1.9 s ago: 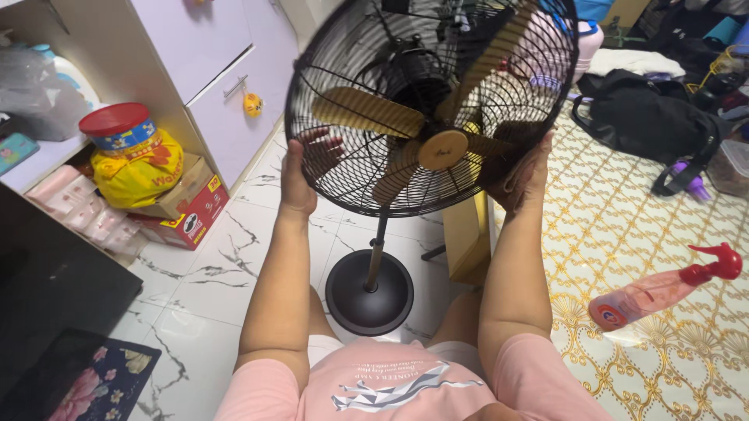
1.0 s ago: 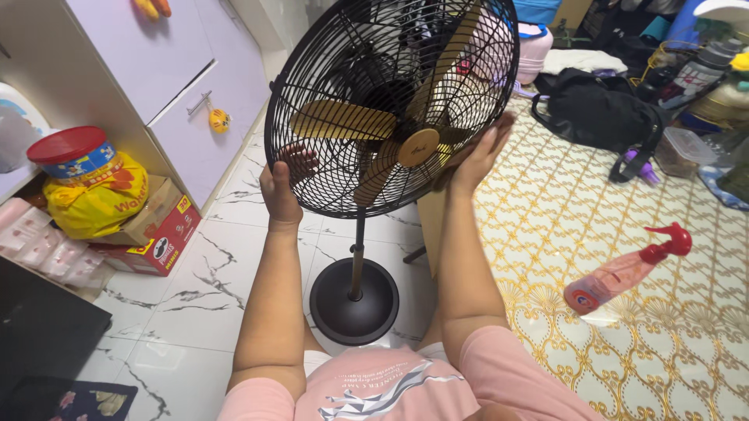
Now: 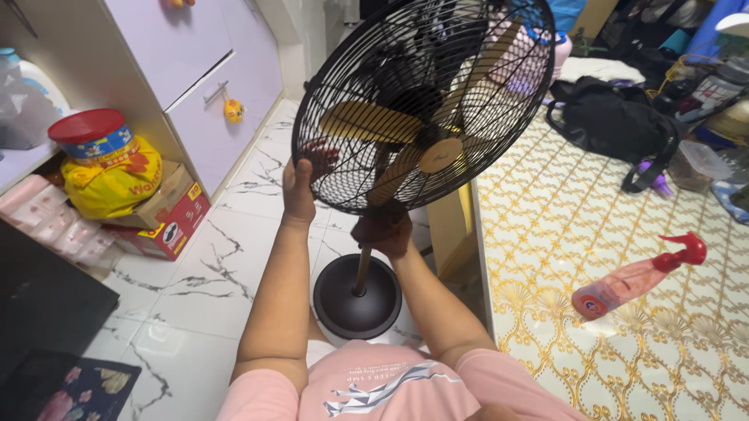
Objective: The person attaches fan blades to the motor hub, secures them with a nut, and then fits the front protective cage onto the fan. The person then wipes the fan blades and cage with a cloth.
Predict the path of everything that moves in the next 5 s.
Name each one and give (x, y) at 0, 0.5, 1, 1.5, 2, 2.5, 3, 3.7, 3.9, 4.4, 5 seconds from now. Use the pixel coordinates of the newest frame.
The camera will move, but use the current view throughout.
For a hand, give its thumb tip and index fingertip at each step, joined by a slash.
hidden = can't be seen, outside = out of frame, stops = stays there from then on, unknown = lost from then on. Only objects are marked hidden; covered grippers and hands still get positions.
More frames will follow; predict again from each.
black pedestal fan with gold blades: (426, 133) (426, 134) (427, 131) (427, 137) (426, 132) (421, 121) (418, 115) (416, 126) (416, 120) (416, 120) (386, 128)
brown cloth: (380, 225) (392, 243) (355, 202) (304, 190) (297, 189) (346, 185) (396, 164) (446, 218) (415, 233) (444, 162) (432, 65)
left hand: (302, 162)/(320, 144) (378, 242)/(373, 232) (325, 193)/(353, 183) (272, 188)/(293, 165) (322, 188)/(290, 155) (385, 205)/(391, 167) (423, 178)/(439, 140) (436, 218)/(436, 211) (421, 217)/(419, 212) (350, 135)/(334, 116) (329, 132)/(302, 68)
right hand: (403, 201)/(385, 206) (401, 214)/(377, 212) (504, 153)/(473, 137) (494, 154)/(475, 143) (488, 152)/(473, 140) (488, 149)/(474, 137) (487, 150)/(473, 138) (489, 156)/(474, 150) (511, 155)/(509, 149) (466, 158)/(472, 142) (393, 90)/(419, 48)

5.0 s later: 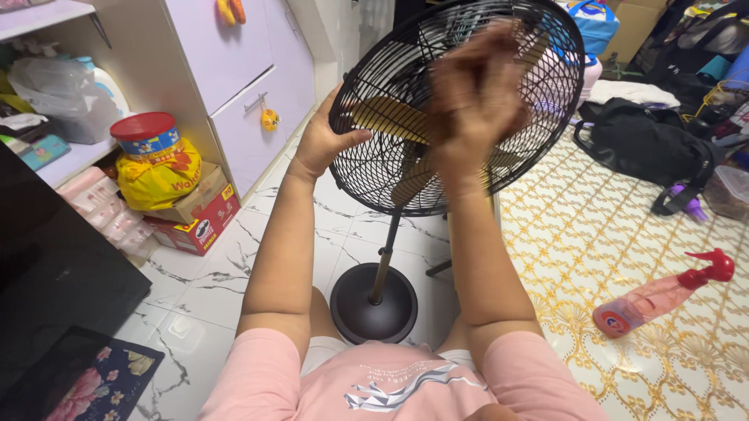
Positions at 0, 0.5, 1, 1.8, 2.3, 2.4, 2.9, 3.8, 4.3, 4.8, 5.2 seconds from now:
black pedestal fan with gold blades: (424, 136) (416, 134) (477, 136) (454, 135) (451, 139) (453, 139) (460, 139) (445, 139) (441, 145) (441, 148) (445, 126)
brown cloth: (470, 82) (455, 63) (427, 76) (564, 88) (530, 148) (536, 140) (520, 158) (482, 193) (444, 209) (395, 193) hidden
left hand: (371, 137)/(352, 80) (374, 136)/(354, 79) (374, 138)/(351, 83) (372, 140)/(353, 87) (369, 142)/(352, 94) (368, 143)/(351, 95) (369, 143)/(352, 99) (350, 170)/(353, 149) (357, 180)/(357, 155) (369, 181)/(364, 153) (365, 144)/(362, 122)
right hand: (432, 103)/(460, 66) (419, 85)/(463, 38) (393, 97)/(435, 46) (530, 83)/(570, 71) (511, 138)/(546, 130) (509, 138)/(547, 126) (491, 157)/(531, 144) (503, 186)/(485, 186) (459, 195)/(448, 189) (395, 187)/(390, 188) (395, 179)/(393, 179)

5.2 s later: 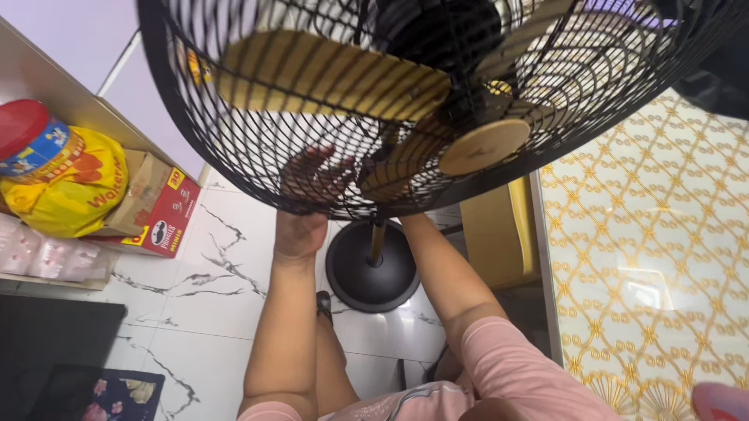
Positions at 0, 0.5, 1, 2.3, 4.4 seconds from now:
black pedestal fan with gold blades: (459, 103) (420, 88) (415, 97) (443, 98) (428, 169)
brown cloth: hidden hidden hidden (489, 155) (736, 268)
left hand: (321, 221)/(307, 155) (313, 199)/(290, 143) (319, 197)/(296, 145) (316, 217)/(262, 143) (233, 334)/(191, 262)
right hand: (382, 167)/(379, 162) (362, 158)/(364, 151) (361, 161)/(363, 151) (532, 139)/(503, 115) unknown

